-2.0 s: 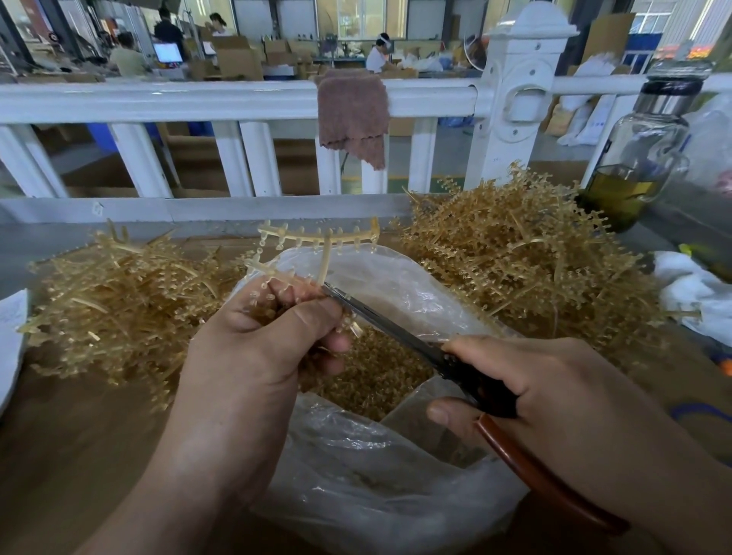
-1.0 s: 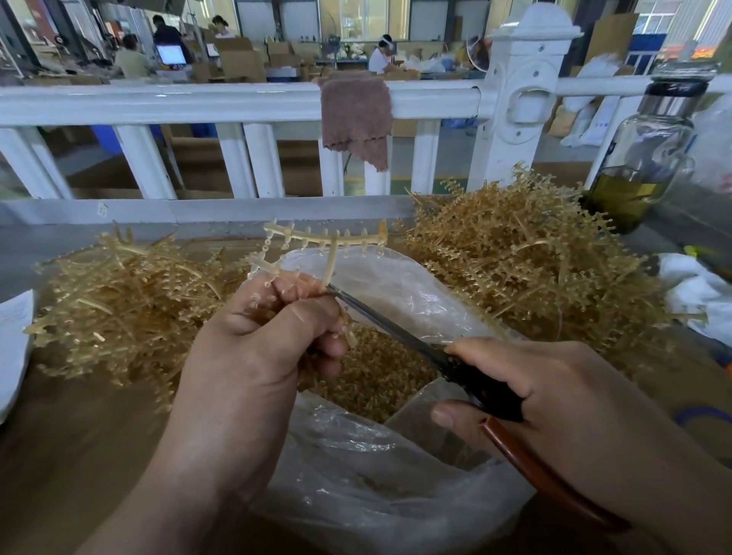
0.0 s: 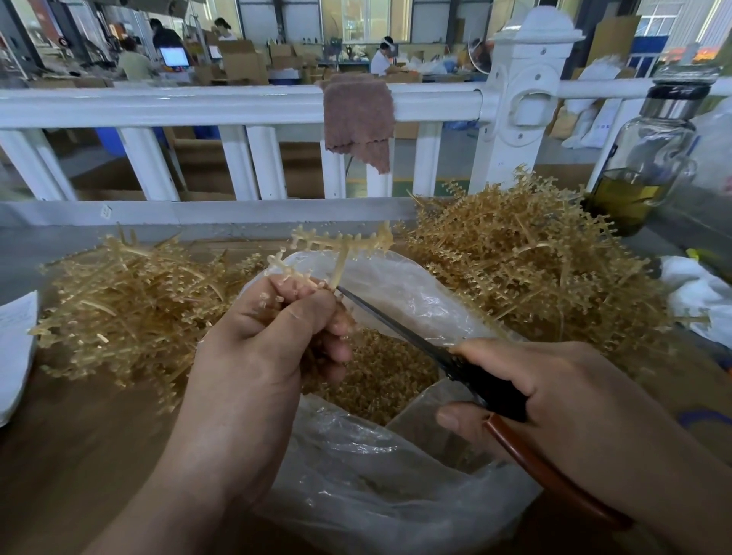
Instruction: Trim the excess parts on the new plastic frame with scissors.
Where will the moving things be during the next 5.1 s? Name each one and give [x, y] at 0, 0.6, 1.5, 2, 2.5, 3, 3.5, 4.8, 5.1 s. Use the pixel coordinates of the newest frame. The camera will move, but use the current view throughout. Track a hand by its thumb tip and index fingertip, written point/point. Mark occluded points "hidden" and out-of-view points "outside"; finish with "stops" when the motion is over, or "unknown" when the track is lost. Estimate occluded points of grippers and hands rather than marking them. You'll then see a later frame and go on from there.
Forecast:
translucent amber plastic frame: [334, 276] [342, 281] [351, 289] [351, 288] [352, 291] [348, 297] [354, 300] [359, 321] [360, 320]
left hand: [324, 299]/[333, 319] [328, 297]/[322, 314] [348, 302]/[338, 322] [337, 303]/[335, 319] [337, 305]/[337, 321] [326, 292]/[331, 316] [328, 298]/[329, 325] [345, 314]/[349, 336] [345, 315]/[348, 334]
right hand: [441, 415]/[460, 392] [448, 410]/[454, 376] [448, 424]/[453, 387] [449, 423]/[471, 400] [453, 415]/[490, 409] [447, 420]/[472, 404] [445, 423]/[448, 383] [445, 420]/[460, 399] [447, 421]/[475, 411]

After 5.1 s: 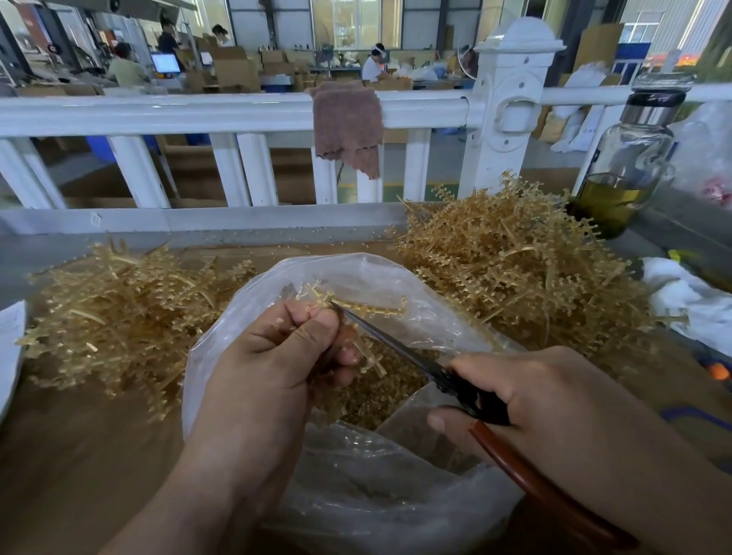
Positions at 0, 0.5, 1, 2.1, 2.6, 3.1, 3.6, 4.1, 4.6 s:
scissors with red-brown handles: [453, 382] [444, 377] [447, 375] [448, 375] [450, 376] [448, 381] [439, 382] stops
translucent amber plastic frame: [348, 324] [348, 324] [353, 316] [359, 321] [363, 324] [359, 339] [352, 338] [357, 348] [356, 349]
left hand: [333, 319]/[335, 338] [322, 307]/[331, 326] [322, 307]/[329, 323] [337, 312]/[343, 333] [341, 315]/[344, 335] [326, 304]/[340, 322] [310, 302]/[326, 327] [317, 304]/[332, 325] [318, 311]/[332, 332]
right hand: [432, 421]/[461, 411] [429, 428]/[441, 395] [431, 423]/[435, 376] [427, 416]/[446, 393] [428, 414]/[461, 404] [421, 422]/[453, 406] [419, 432]/[440, 398] [420, 425]/[438, 396] [422, 426]/[434, 399]

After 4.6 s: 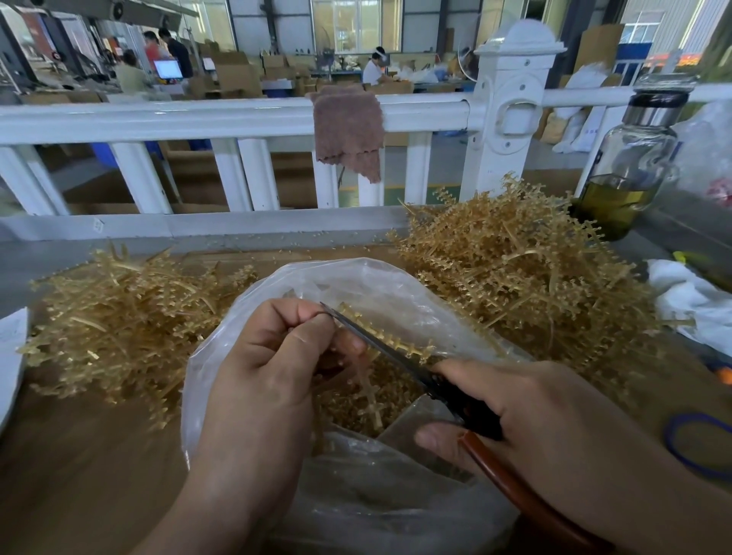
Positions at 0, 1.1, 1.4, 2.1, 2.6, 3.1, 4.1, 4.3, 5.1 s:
scissors with red-brown handles: [440, 387] [443, 386] [456, 350] [523, 330] [447, 370] [448, 379] [447, 382] stops
translucent amber plastic frame: [359, 355] [364, 351] [371, 343] [428, 333] [308, 288] [286, 278] [286, 281] [288, 283] [294, 280]
left hand: [321, 317]/[335, 338] [326, 314]/[341, 331] [330, 314]/[351, 323] [433, 402]/[415, 379] [323, 305]/[325, 322] [291, 294]/[290, 305] [326, 319]/[304, 314] [328, 321]/[302, 315] [331, 331]/[301, 317]
right hand: [427, 434]/[439, 405] [418, 424]/[459, 412] [415, 412]/[412, 355] [468, 345]/[476, 295] [415, 432]/[408, 351] [425, 428]/[431, 367] [429, 430]/[434, 379] [430, 434]/[431, 376] [423, 429]/[455, 404]

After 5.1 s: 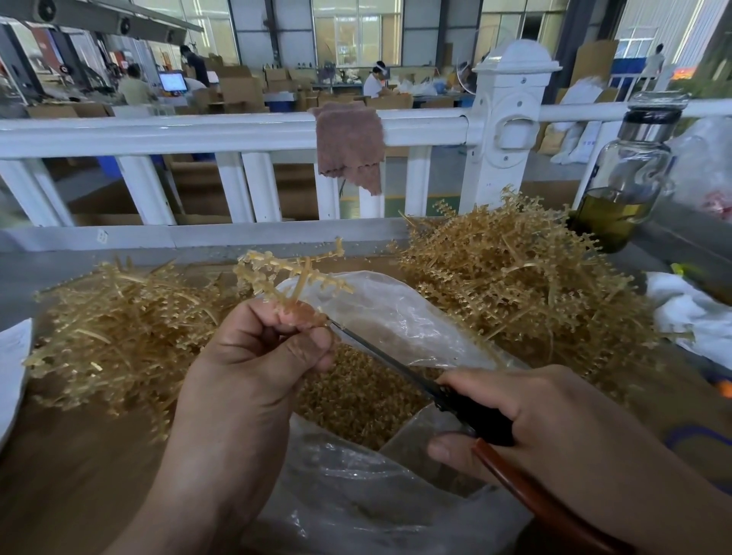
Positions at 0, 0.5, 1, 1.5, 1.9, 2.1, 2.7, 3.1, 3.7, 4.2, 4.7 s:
translucent amber plastic frame: [296, 295] [295, 294] [292, 293] [292, 299] [304, 301] [304, 302] [315, 303] [310, 302] [310, 304] [313, 306] [315, 309]
left hand: [332, 346]/[303, 331] [333, 343]/[301, 329] [330, 343]/[297, 329] [332, 346]/[305, 327] [337, 347]/[319, 337] [337, 347]/[322, 339] [346, 352]/[331, 341] [337, 345]/[324, 339] [347, 355]/[323, 343] [350, 357]/[330, 346] [339, 354]/[330, 348]
right hand: [423, 444]/[455, 419] [426, 443]/[456, 421] [427, 443]/[445, 416] [433, 435]/[449, 404] [432, 445]/[441, 397] [433, 447]/[444, 400] [432, 443]/[453, 412] [428, 445]/[447, 402] [443, 447]/[444, 401] [429, 441]/[454, 413] [428, 444]/[447, 413]

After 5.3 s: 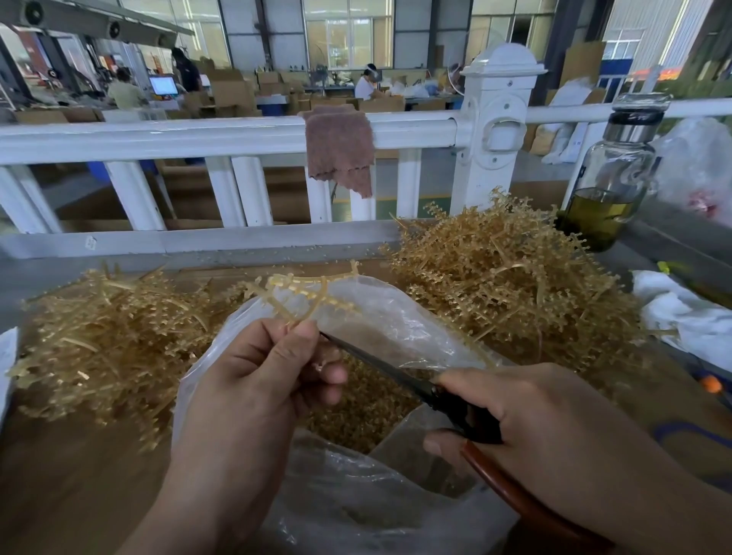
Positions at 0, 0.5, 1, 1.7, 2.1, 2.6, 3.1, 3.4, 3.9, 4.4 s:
translucent amber plastic frame: [307, 314] [306, 303] [314, 307] [316, 310] [321, 311] [316, 312] [321, 317] [325, 326] [320, 337] [328, 340]
left hand: [328, 323]/[315, 352] [310, 336]/[299, 345] [320, 339]/[306, 340] [324, 341]/[311, 342] [325, 346]/[311, 347] [316, 334]/[317, 321] [295, 328]/[313, 326] [312, 337]/[312, 346] [307, 332]/[303, 341] [323, 335]/[325, 339]
right hand: [435, 450]/[441, 415] [410, 452]/[430, 407] [427, 447]/[441, 403] [434, 444]/[439, 405] [429, 441]/[450, 418] [430, 444]/[440, 413] [423, 438]/[436, 401] [429, 448]/[425, 394] [422, 452]/[415, 378] [413, 448]/[430, 405]

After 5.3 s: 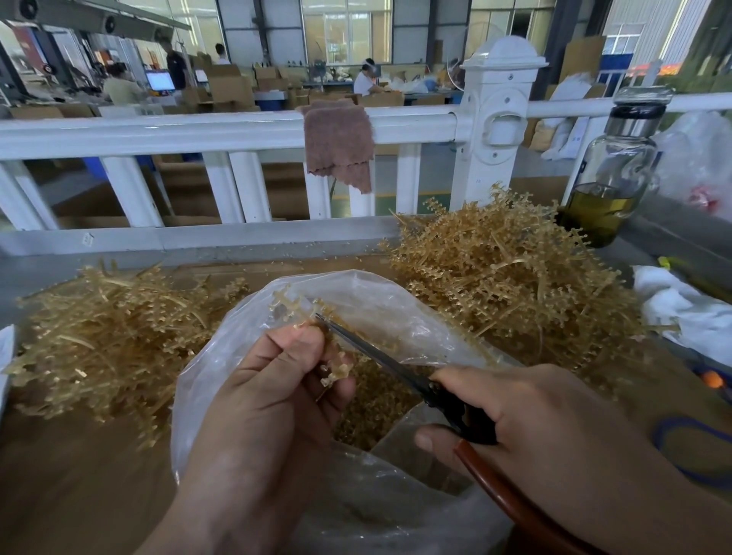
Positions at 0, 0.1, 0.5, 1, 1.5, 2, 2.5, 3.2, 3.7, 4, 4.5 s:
left hand: [324, 334]/[325, 335] [323, 336]/[325, 338] [321, 334]/[328, 333] [320, 337]/[324, 338] [323, 338]/[329, 343] [324, 341]/[326, 343] [319, 340]/[312, 347] [313, 327]/[318, 345] [316, 335]/[319, 347] [311, 336]/[301, 349] [315, 332]/[308, 356]
right hand: [421, 440]/[446, 417] [421, 441]/[448, 418] [424, 444]/[448, 423] [419, 460]/[432, 411] [412, 442]/[451, 424] [424, 443]/[437, 418] [409, 429]/[456, 420] [422, 448]/[438, 416] [426, 451]/[427, 406] [428, 454]/[428, 401] [421, 451]/[443, 420]

